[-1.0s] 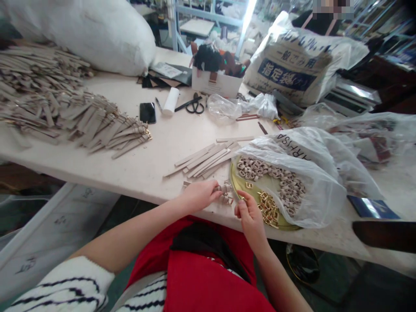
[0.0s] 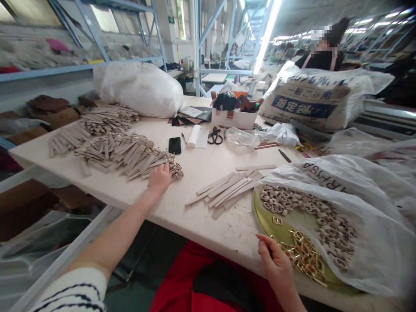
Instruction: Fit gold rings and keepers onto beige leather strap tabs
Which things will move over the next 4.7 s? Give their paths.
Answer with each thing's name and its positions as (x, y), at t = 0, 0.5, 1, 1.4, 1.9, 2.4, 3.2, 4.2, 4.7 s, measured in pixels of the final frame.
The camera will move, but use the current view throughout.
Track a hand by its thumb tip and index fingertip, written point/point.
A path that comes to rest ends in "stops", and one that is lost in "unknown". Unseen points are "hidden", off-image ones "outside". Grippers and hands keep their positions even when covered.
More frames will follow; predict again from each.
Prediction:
bunch of beige strap tabs with gold rings: (162, 173) (169, 178) stops
beige leather strap: hidden (212, 185) (267, 246) (253, 261) (252, 262) (247, 246) (246, 252) (244, 249) (238, 241)
beige leather keeper loop: hidden hidden hidden (345, 232) (310, 243) (280, 238) (273, 252) (260, 245) (253, 240)
left hand: (175, 173)/(173, 167) (212, 183)/(211, 183) (253, 249)/(256, 245) (272, 254)/(272, 252) (264, 255)/(268, 251) (257, 245)/(253, 256) (257, 253)/(249, 263) (257, 248)/(259, 250) (254, 235)/(254, 245)
right hand: (260, 244)/(257, 238) (259, 244)/(255, 237) (292, 235)/(288, 233) (340, 234)/(339, 236) (315, 236)/(317, 234) (286, 239)/(285, 242) (275, 251)/(271, 246) (265, 248)/(265, 246) (274, 230)/(270, 229)

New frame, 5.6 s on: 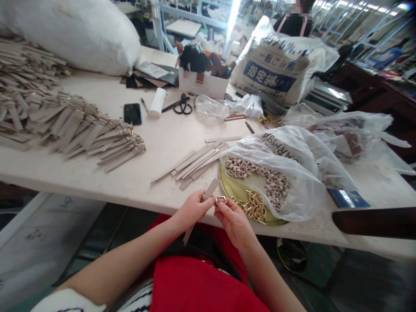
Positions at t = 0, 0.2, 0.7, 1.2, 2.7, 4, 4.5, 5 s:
beige leather strap: (200, 210) (201, 213) (199, 213) (206, 214) (206, 218) (206, 220) (205, 221) (206, 210)
gold metal ring: (220, 200) (220, 204) (227, 201) (215, 208) (212, 212) (212, 215) (214, 216) hidden
left hand: (218, 198)/(214, 203) (218, 202)/(215, 206) (213, 206)/(211, 214) (217, 212)/(218, 214) (216, 215)/(212, 223) (213, 217)/(208, 225) (216, 222)/(210, 228) (222, 212)/(220, 215)
right hand: (220, 202)/(220, 202) (219, 208)/(220, 208) (229, 202)/(229, 199) (221, 207)/(220, 207) (217, 217)/(218, 213) (217, 218)/(219, 216) (217, 219)/(220, 220) (255, 196)/(251, 194)

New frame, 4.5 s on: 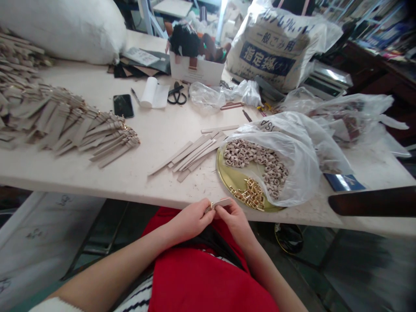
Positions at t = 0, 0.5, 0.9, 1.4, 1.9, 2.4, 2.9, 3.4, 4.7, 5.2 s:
beige leather strap: (203, 211) (205, 200) (204, 205) (203, 199) (203, 205) (201, 205) (202, 205) (200, 209) (202, 216) (199, 216)
gold metal ring: (212, 205) hidden hidden hidden hidden hidden hidden (217, 203) (225, 211) (223, 214)
beige leather keeper loop: hidden hidden (271, 170) (230, 187) (227, 199) (220, 197) (217, 204) (217, 211) (216, 214) (212, 215)
left hand: (215, 211)/(209, 217) (220, 201)/(218, 204) (221, 199)/(216, 207) (224, 192)/(218, 202) (218, 202)/(215, 211) (217, 200)/(220, 203) (215, 202)/(216, 194) (216, 206)/(213, 198) (208, 216)/(206, 225) (211, 217)/(210, 220)
right hand: (216, 208)/(218, 209) (253, 184)/(249, 182) (269, 172)/(270, 174) (233, 188)/(234, 191) (229, 194)/(224, 193) (224, 196)/(222, 192) (223, 201)/(222, 200) (219, 209)/(212, 205) (217, 213)/(215, 209) (215, 215)/(215, 214)

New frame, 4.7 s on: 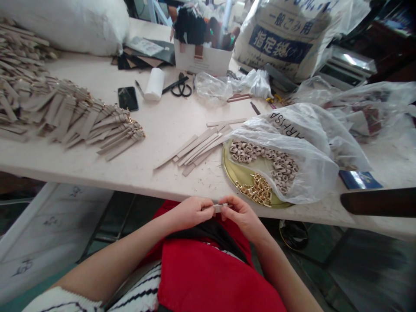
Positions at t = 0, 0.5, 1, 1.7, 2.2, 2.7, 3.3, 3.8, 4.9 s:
beige leather strap: (207, 210) (203, 210) (203, 212) (202, 212) (200, 209) (200, 209) (193, 182) stops
beige leather keeper loop: (216, 209) (212, 209) (212, 212) (211, 211) (210, 207) (211, 208) (208, 181) stops
gold metal ring: (230, 206) (228, 208) (228, 214) (227, 211) (225, 210) (227, 208) (217, 181) stops
beige leather keeper loop: (220, 208) (216, 209) (216, 212) (215, 212) (214, 207) (218, 209) (212, 181) stops
beige leather strap: hidden hidden hidden hidden hidden hidden hidden (196, 149) (217, 203)
left hand: (213, 210)/(211, 219) (215, 211)/(214, 214) (216, 214)/(212, 216) (213, 213)/(209, 215) (213, 211)/(207, 218) (213, 209)/(204, 217) (205, 176)/(201, 174) (201, 161)/(200, 157) (230, 198)/(232, 197)
right hand: (222, 208)/(220, 204) (219, 209)/(219, 208) (220, 213)/(218, 214) (219, 211)/(218, 213) (217, 208)/(217, 209) (221, 209)/(219, 208) (222, 189)/(223, 178) (221, 198)/(217, 189) (262, 170)/(257, 167)

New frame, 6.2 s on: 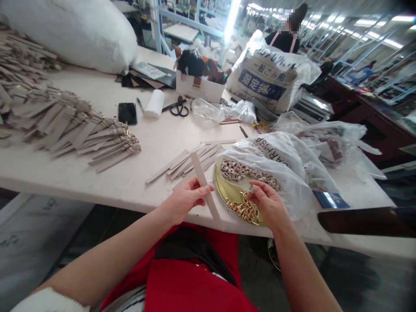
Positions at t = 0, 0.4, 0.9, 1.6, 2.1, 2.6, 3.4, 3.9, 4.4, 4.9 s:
beige leather strap: (205, 186) (196, 183) (189, 191) (203, 223) (203, 218) (206, 211) (199, 222) (204, 225) (199, 219) (200, 218)
beige leather keeper loop: (251, 188) (235, 197) (228, 204) (214, 214) (211, 209) (208, 203) hidden hidden hidden hidden
gold metal ring: hidden hidden hidden hidden (243, 194) (231, 200) (215, 211) (218, 211) (215, 214) (218, 210)
left hand: (211, 187)/(210, 186) (202, 178)/(197, 179) (217, 200)/(212, 202) (215, 217)/(217, 205) (214, 210)/(213, 216) (220, 203)/(217, 207) (216, 210)/(212, 216) (220, 213)/(215, 219) (215, 213)/(213, 216) (214, 211)/(214, 216)
right hand: (255, 187)/(251, 183) (238, 199)/(236, 193) (228, 207)/(227, 200) (218, 212)/(216, 209) (247, 195)/(247, 195) (233, 199)/(228, 203) (215, 213)/(210, 205) (218, 211)/(213, 205) (216, 211)/(216, 214) (222, 209)/(222, 213)

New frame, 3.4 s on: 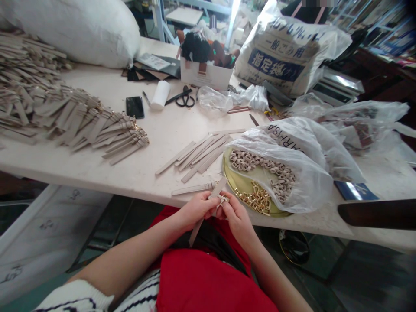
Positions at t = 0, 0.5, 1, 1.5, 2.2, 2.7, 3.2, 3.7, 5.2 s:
gold metal ring: (222, 200) (226, 201) (223, 203) (226, 200) (234, 193) (219, 201) (218, 204) (217, 208) hidden
left hand: (223, 199)/(220, 205) (228, 202)/(223, 208) (222, 202)/(221, 205) (222, 200)/(221, 206) (217, 205)/(218, 214) (219, 204)/(217, 211) (219, 207)/(216, 215) (221, 213)/(213, 222) (225, 197)/(221, 206)
right hand: (223, 202)/(217, 194) (226, 201)/(220, 195) (224, 201)/(224, 204) (230, 198)/(230, 202) (236, 195)/(236, 191) (222, 203)/(223, 204) (220, 206)/(220, 203) (221, 207)/(220, 211) (236, 194)/(232, 195)

